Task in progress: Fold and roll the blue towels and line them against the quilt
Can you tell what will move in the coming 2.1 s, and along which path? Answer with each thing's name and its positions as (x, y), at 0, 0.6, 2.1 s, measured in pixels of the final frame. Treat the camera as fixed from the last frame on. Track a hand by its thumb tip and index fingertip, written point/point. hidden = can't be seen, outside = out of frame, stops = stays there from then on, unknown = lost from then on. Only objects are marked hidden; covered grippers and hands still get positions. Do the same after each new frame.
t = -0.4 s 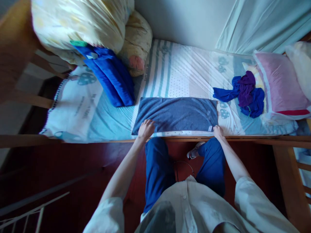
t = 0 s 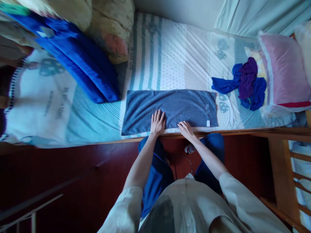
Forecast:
right hand: (180, 128)/(176, 126) (177, 130)/(175, 132) (208, 93)/(208, 92)

